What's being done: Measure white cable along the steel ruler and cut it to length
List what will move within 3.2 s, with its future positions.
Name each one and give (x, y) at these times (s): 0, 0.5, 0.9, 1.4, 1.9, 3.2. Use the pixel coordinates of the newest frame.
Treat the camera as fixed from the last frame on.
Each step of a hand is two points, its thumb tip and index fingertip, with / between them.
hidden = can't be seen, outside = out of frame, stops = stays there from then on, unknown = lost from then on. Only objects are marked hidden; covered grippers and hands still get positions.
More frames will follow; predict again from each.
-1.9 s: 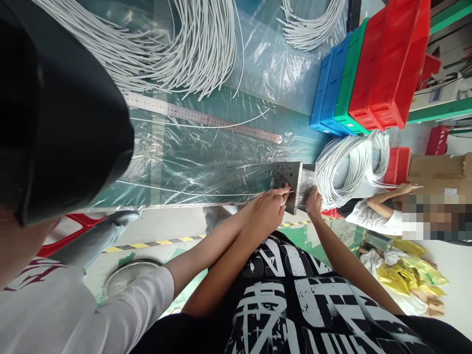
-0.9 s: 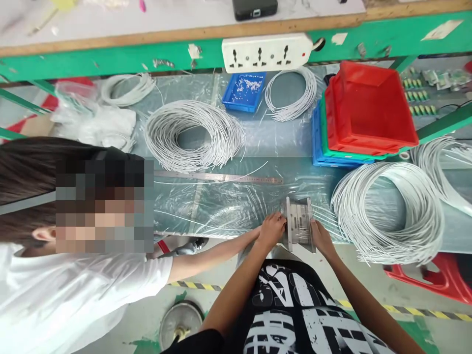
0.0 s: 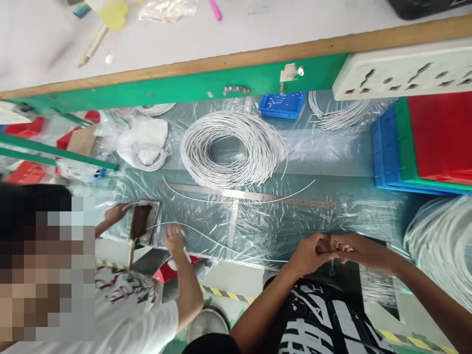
white cable: (225, 246) (253, 238) (259, 206) (254, 203) (249, 205) (242, 192)
left hand: (336, 257)/(332, 245) (312, 255)/(310, 245) (313, 262)/(313, 255) (312, 252)/(313, 248) (318, 232)/(320, 226) (318, 203)/(322, 204)
right hand: (329, 253)/(338, 257) (340, 245)/(344, 250) (336, 230)/(335, 235) (332, 226)/(326, 229) (335, 227)/(326, 231) (331, 203)/(325, 195)

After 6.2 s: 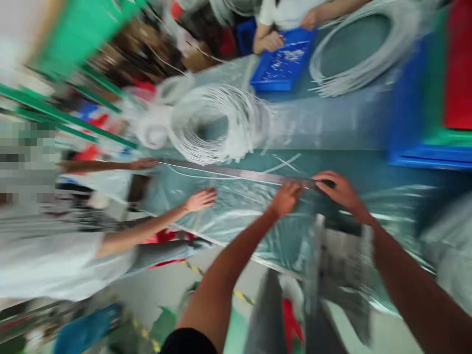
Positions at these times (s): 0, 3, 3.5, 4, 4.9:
right hand: (322, 180)/(319, 182) outside/(323, 337) outside/(329, 342) (326, 350)/(326, 336) outside

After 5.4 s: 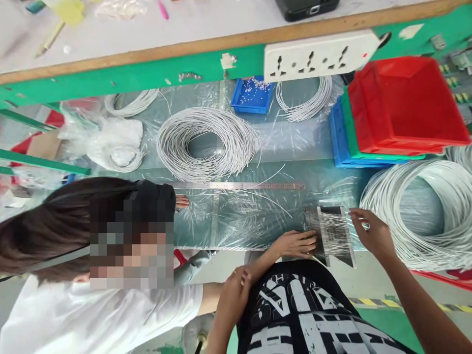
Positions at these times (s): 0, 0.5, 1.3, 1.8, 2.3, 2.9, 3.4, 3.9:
white cable: (218, 192) (218, 192) (212, 206) (200, 137) hidden hidden hidden hidden
white cable: (214, 192) (214, 192) (214, 207) (199, 138) hidden hidden hidden hidden
left hand: (273, 255)/(284, 263) (221, 240)/(226, 236) (202, 251)/(207, 248) (154, 162)/(162, 157) (201, 254)/(205, 251) (229, 236)/(231, 232) (232, 228)/(233, 228) (233, 231)/(235, 232)
right hand: (351, 213)/(348, 210) (306, 228)/(305, 226) (238, 206)/(237, 204) (240, 154)/(242, 160) (234, 152)/(239, 146) (294, 253)/(287, 244) unknown

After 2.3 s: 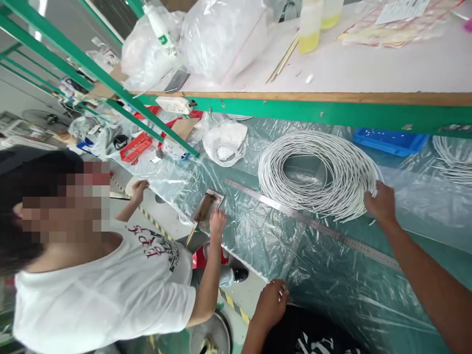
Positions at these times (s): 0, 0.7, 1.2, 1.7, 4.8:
left hand: (289, 292)/(291, 291) (313, 283)/(314, 279) (315, 274)/(315, 274) (317, 278)/(317, 280) unknown
right hand: (366, 193)/(371, 186) outside unknown

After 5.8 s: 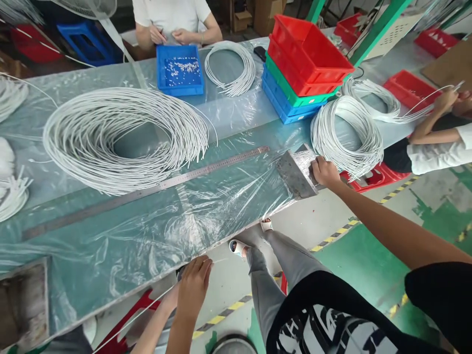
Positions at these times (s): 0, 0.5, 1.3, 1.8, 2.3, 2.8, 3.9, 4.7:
white cable: (140, 313) (147, 324) (191, 255) (171, 237) (163, 226) (154, 230) (170, 234) (192, 178)
left hand: (209, 264)/(213, 262) (239, 248)/(240, 249) (292, 178)/(294, 183) (295, 175)/(295, 181) (293, 177)/(294, 181) (293, 177)/(293, 181) (263, 170)/(267, 169) (188, 180)/(194, 191)
right hand: (308, 162)/(311, 164) (312, 162)/(312, 162) (313, 161)/(312, 163) (313, 161)/(312, 162) (313, 161)/(312, 162) (310, 162)/(310, 164) (311, 158)/(308, 157) (283, 114)/(282, 115)

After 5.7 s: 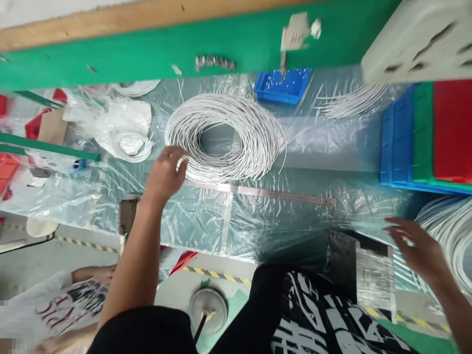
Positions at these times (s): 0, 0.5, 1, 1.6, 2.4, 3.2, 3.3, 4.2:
white cable: hidden hidden (164, 272) (207, 299) (224, 253) (237, 251) (238, 251) (215, 236)
left hand: (185, 161)/(188, 155) (171, 290)/(188, 263) (216, 263)/(216, 265) (288, 273)/(285, 265) (327, 258)/(328, 265) (353, 262)/(350, 268) (351, 261)/(351, 267) (348, 263)/(351, 269)
right hand: (383, 227)/(381, 222) (351, 254)/(347, 245) (324, 274)/(319, 272) (296, 277)/(292, 282) (391, 260)/(395, 250) (389, 257)/(394, 249) (390, 258)/(394, 249) (385, 259)/(392, 248)

